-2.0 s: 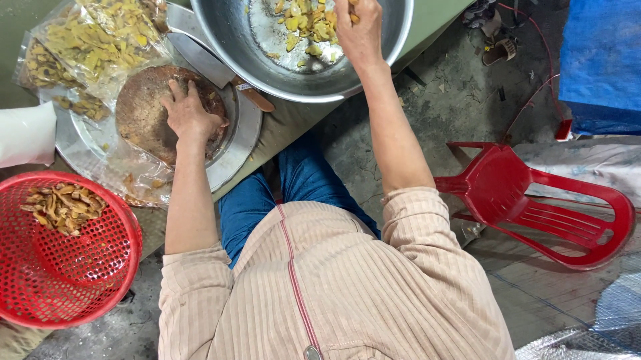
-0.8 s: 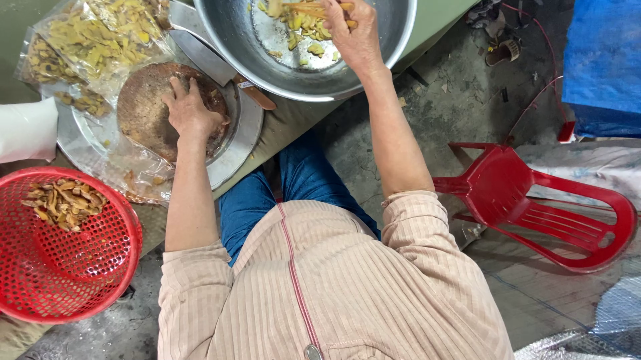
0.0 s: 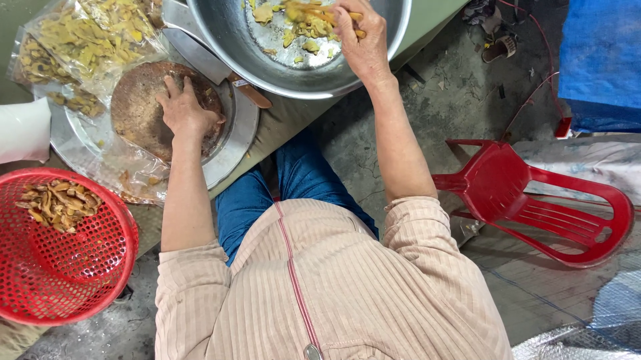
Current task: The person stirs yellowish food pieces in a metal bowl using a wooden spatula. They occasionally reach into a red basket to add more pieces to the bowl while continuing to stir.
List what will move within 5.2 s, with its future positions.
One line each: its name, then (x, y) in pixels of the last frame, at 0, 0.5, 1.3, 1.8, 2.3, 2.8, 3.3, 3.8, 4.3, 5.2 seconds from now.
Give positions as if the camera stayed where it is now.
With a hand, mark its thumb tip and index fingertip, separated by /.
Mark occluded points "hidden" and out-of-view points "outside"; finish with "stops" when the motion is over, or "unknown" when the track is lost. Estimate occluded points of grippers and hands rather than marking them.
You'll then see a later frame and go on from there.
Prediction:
pair of wooden chopsticks: (325, 15) (355, 18) (356, 45) (335, 37) (342, 20) (316, 23) (320, 15) (328, 13) (313, 40) (365, 26)
batch of yellow ginger slices: (301, 22) (299, 24) (298, 30) (294, 32) (294, 30) (289, 32) (289, 32) (295, 32) (294, 43) (295, 40)
right hand: (338, 10)/(329, 8) (367, 10)/(360, 9) (370, 40)/(363, 38) (342, 35)/(333, 29) (345, 19)/(338, 13) (320, 21)/(313, 18) (321, 13)/(315, 10) (335, 8)/(330, 3) (326, 38)/(315, 35) (377, 25)/(370, 21)

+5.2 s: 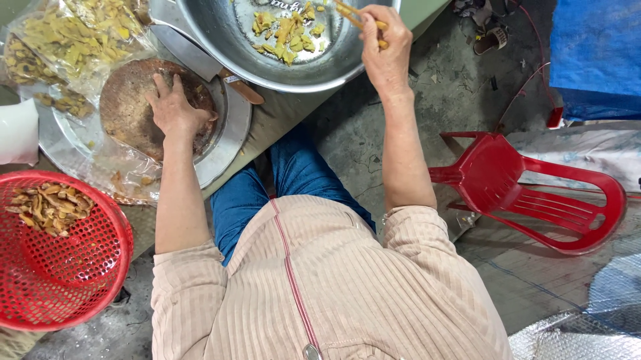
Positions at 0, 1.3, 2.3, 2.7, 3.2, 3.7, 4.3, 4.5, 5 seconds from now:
pair of wooden chopsticks: (356, 17) (333, 18) (292, 32) (337, 32) (322, 28) (350, 25) (349, 48) (350, 46) (329, 38)
right hand: (367, 15)/(360, 11) (334, 18)/(327, 13) (303, 40)/(295, 36) (349, 27)/(341, 23) (331, 29)/(323, 24) (366, 24)/(357, 21) (358, 35)/(349, 36) (362, 37)/(353, 40) (338, 41)/(330, 40)

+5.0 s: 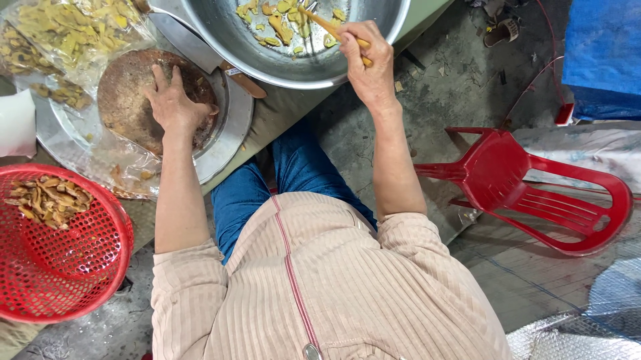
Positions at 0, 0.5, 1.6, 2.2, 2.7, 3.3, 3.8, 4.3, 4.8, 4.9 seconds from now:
pair of wooden chopsticks: (335, 31) (346, 35) (339, 6) (299, 7) (343, 0) outside outside (310, 12) (352, 1) outside
right hand: (344, 34)/(336, 33) (358, 33)/(349, 30) outside (304, 6)/outside outside/(338, 10) outside outside (315, 8)/(304, 3) outside outside

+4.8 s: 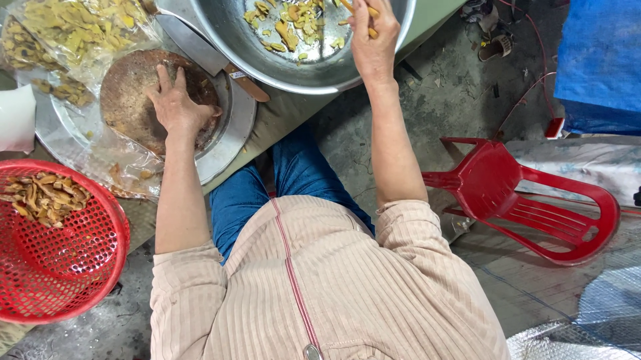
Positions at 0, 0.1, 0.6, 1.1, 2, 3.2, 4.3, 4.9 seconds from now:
pair of wooden chopsticks: (358, 10) (348, 7) (304, 24) (340, 18) (341, 30) (295, 43) (336, 57) (373, 50)
batch of yellow ginger slices: (291, 22) (291, 21) (284, 24) (294, 21) (297, 20) (308, 18) stops
right hand: (360, 3)/(352, 2) (348, 0)/outside (318, 20)/(308, 16) (351, 18)/(341, 15) (358, 24)/(349, 23) (310, 45)/(298, 41) (343, 52)/(334, 48) (380, 41)/(373, 44)

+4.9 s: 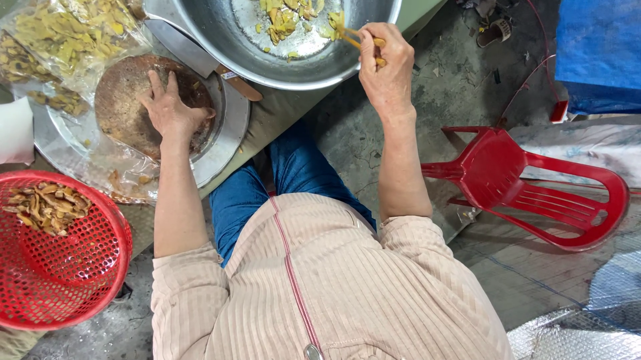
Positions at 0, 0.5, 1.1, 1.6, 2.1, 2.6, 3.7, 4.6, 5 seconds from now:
pair of wooden chopsticks: (359, 41) (363, 40) (359, 4) outside outside outside outside (291, 23) (331, 5)
batch of yellow ginger slices: (287, 16) (288, 15) (286, 11) (286, 11) (281, 12) (278, 12) (270, 15) (270, 13) (280, 14)
right hand: (365, 31)/(359, 35) (375, 35)/(370, 35) outside outside/(348, 8) outside/(305, 5) outside outside (301, 19)/(290, 16) outside/(331, 2)

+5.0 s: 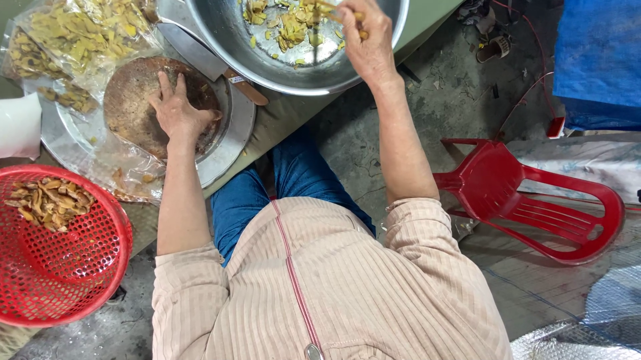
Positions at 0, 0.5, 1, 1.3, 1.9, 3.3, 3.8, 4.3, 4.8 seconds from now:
pair of wooden chopsticks: (339, 14) (331, 34) (338, 49) (325, 41) (323, 46) (320, 25) (269, 27) (321, 19) (336, 27)
batch of yellow ginger slices: (289, 21) (284, 21) (286, 24) (282, 24) stops
right hand: (345, 8)/(339, 11) (343, 24)/(335, 23) (339, 39)/(328, 38) (332, 40)/(325, 40) (338, 45)/(330, 47) (323, 25)/(317, 21) (274, 30)/(265, 25) (322, 19)/(315, 15) (341, 20)/(335, 18)

